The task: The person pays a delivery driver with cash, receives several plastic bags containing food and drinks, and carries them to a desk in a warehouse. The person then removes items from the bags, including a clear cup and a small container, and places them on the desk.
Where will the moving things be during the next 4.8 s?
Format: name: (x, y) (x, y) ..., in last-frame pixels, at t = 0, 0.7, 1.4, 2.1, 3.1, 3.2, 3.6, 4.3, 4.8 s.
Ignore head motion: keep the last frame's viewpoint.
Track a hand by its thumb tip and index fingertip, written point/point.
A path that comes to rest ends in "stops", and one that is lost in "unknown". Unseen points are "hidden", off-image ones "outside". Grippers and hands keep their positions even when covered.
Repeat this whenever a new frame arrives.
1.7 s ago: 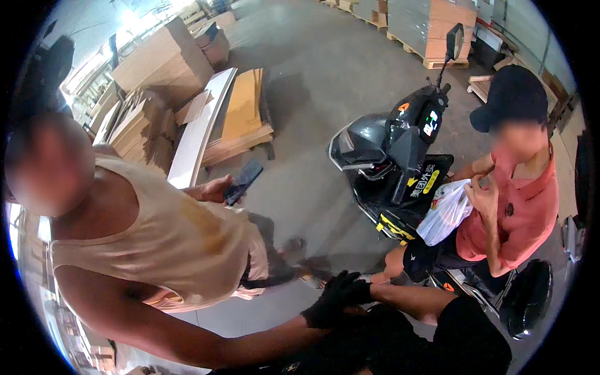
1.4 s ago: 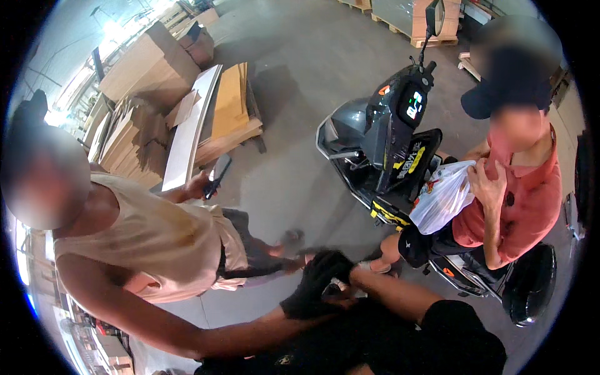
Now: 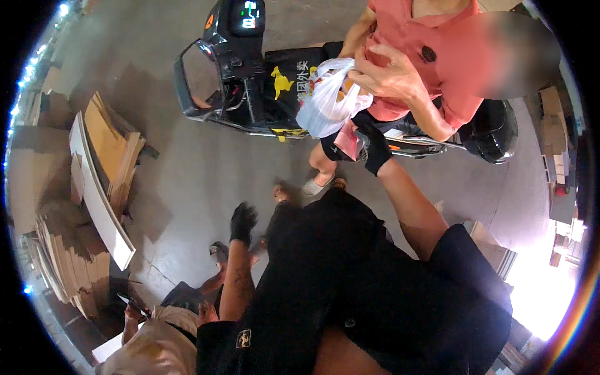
red banknote: (349, 141) (357, 148) (379, 138) (377, 156) (369, 135) (374, 139) (385, 165) (383, 140) (368, 84)
white plastic food bag with print: (330, 99) (330, 99) (330, 99) (317, 93) (321, 91) (323, 87) (320, 85) (326, 75) (324, 121)
left hand: (243, 208)/(246, 203) (338, 154)/(333, 142) (329, 105)/(315, 81) (337, 101)/(336, 95) (298, 111)/(302, 96) (316, 100)/(317, 84) (323, 90)/(322, 69) (306, 86)/(304, 64) (301, 130)/(301, 109)
right hand: (353, 132)/(350, 126) (365, 147)/(360, 140) (387, 134)/(383, 128) (386, 152)/(382, 147) (379, 128)/(374, 128) (382, 133)/(377, 132) (392, 166)/(388, 160) (393, 141)/(388, 139) (383, 93)/(379, 89)

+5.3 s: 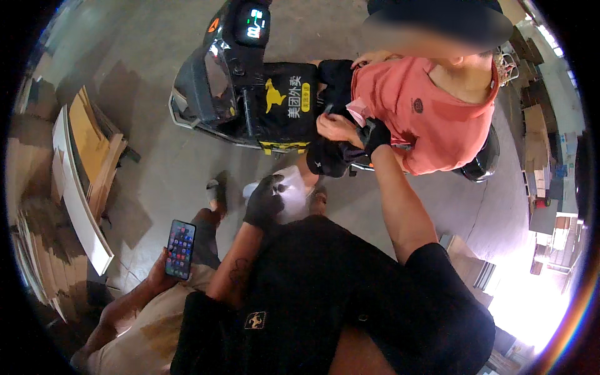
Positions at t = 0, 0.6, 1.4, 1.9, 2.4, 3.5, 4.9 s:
red banknote: (357, 111) (356, 104) (334, 86) (334, 86) (334, 86) hidden hidden
white plastic food bag with print: (285, 194) (257, 194) (253, 205) (250, 200) (235, 212) (246, 213) (250, 211)
left hand: (279, 188)/(282, 180) (247, 193)/(254, 194) (240, 216)/(239, 209) (241, 208)/(244, 205) (240, 202)/(243, 199) (227, 221)/(232, 221) (230, 218)/(235, 220)
right hand: (359, 127)/(363, 122) (365, 114)/(361, 114) (364, 127)/(371, 119) (352, 217)/(354, 212) (264, 163)/(261, 157) (320, 210)/(323, 210) (358, 158)/(360, 149)

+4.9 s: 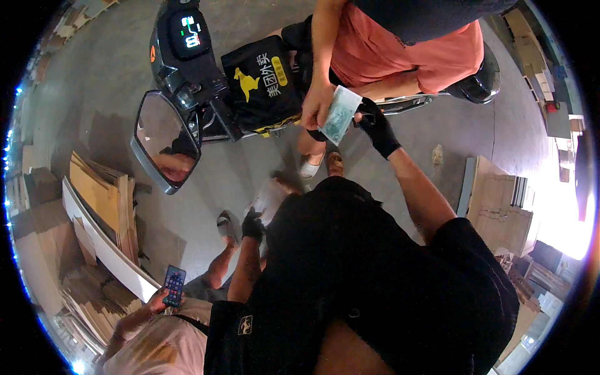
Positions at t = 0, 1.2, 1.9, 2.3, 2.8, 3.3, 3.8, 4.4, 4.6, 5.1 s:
green banknote: (339, 115) (369, 145) (390, 210) hidden hidden hidden hidden hidden hidden hidden
white plastic food bag with print: (269, 200) (273, 193) (294, 214) (296, 215) (288, 214) (289, 207) (295, 211) (299, 220) stops
left hand: (252, 214)/(258, 214) (255, 202)/(259, 202) (269, 225)/(274, 229) (279, 233)/(277, 225) (272, 227)/(263, 218) (254, 219)/(266, 221) (265, 225)/(278, 228) (269, 232)/(281, 235) stops
right hand: (353, 119)/(353, 106) (383, 143)/(377, 135) (396, 212)/(390, 205) (389, 208)/(381, 203) (383, 206)/(376, 202) (377, 196)/(379, 192) (384, 199)/(386, 198) (380, 201)/(376, 197) (377, 200)/(376, 197) (381, 202)/(382, 199)

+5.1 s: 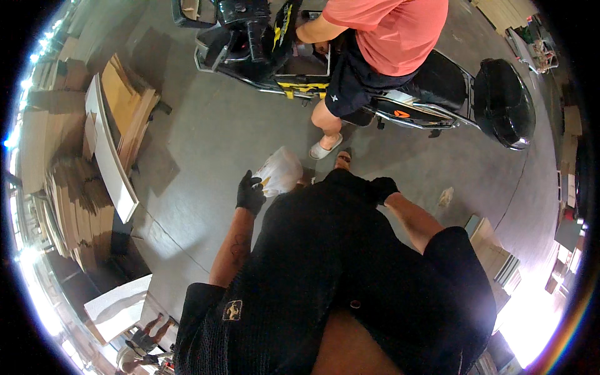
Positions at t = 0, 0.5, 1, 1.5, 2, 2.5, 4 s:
white plastic food bag with print: (279, 172) (282, 171) (283, 171) (279, 170) (274, 171) (261, 172) (263, 185)
small white plastic bag: hidden hidden (303, 51) (303, 51) (305, 96) (298, 129) (253, 158)
translucent bag with orange and pink items: hidden hidden hidden hidden hidden (275, 31) (284, 103)
left hand: (248, 172)/(258, 180) (249, 172)/(259, 179) (251, 172)/(260, 178) (250, 173)/(259, 181) (248, 176)/(257, 183) (242, 180)/(246, 188) (233, 187)/(247, 188)
right hand: (370, 193)/(373, 193) (360, 183)/(358, 174) (370, 187)/(368, 180) (375, 189)/(372, 184) (315, 84)/(319, 78) (317, 130)/(319, 141) (306, 105)/(309, 104)

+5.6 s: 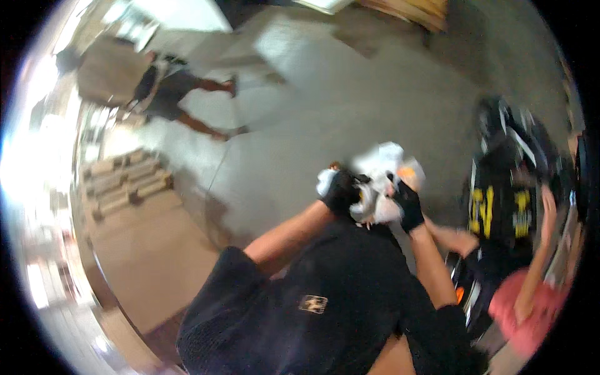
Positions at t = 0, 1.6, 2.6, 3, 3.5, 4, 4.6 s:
white plastic food bag with print: (361, 202) (233, 4) (181, 2) (176, 4) (161, 7) (152, 8) (146, 13)
small white plastic bag: (378, 163) outside (177, 4) (170, 8) (156, 10) (151, 7) (146, 11)
translucent bag with orange and pink items: (398, 187) outside outside outside outside outside (163, 0)
left hand: (362, 189)/(362, 185) (212, 15)/(221, 10) (167, 17)/(171, 9) (164, 17)/(168, 10) (153, 11)/(157, 12) (144, 15)/(148, 11) (139, 18)/(142, 16)
right hand: (389, 190)/(388, 178) outside outside outside outside outside outside

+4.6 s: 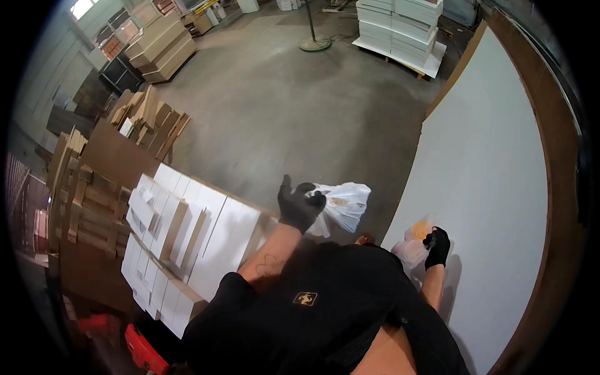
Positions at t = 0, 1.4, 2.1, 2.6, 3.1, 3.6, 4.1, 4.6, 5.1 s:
white plastic food bag with print: (317, 225) (389, 40) hidden hidden hidden hidden hidden hidden hidden
small white plastic bag: (343, 204) (393, 37) (407, 29) (420, 29) (433, 28) (444, 28) (452, 28) (469, 23) (488, 32)
translucent bag with orange and pink items: (414, 244) (446, 29) (454, 22) (461, 28) (470, 38) (485, 42) (494, 39) (510, 48) (515, 46)
left hand: (289, 178)/(308, 189) (372, 23)/(377, 32) (390, 19)/(395, 23) (407, 22)/(414, 25) (423, 19)/(428, 22) (436, 16)/(440, 19) (445, 22)/(449, 24) (462, 16)/(465, 17) (481, 24)/(483, 25)
right hand: (436, 230)/(431, 231) (449, 26)/(450, 27) (457, 20)/(457, 21) (464, 26)/(465, 26) (473, 37)/(474, 39) (486, 42)/(487, 43) (499, 39)/(499, 41) (513, 48)/(513, 50) (517, 46)/(516, 46)

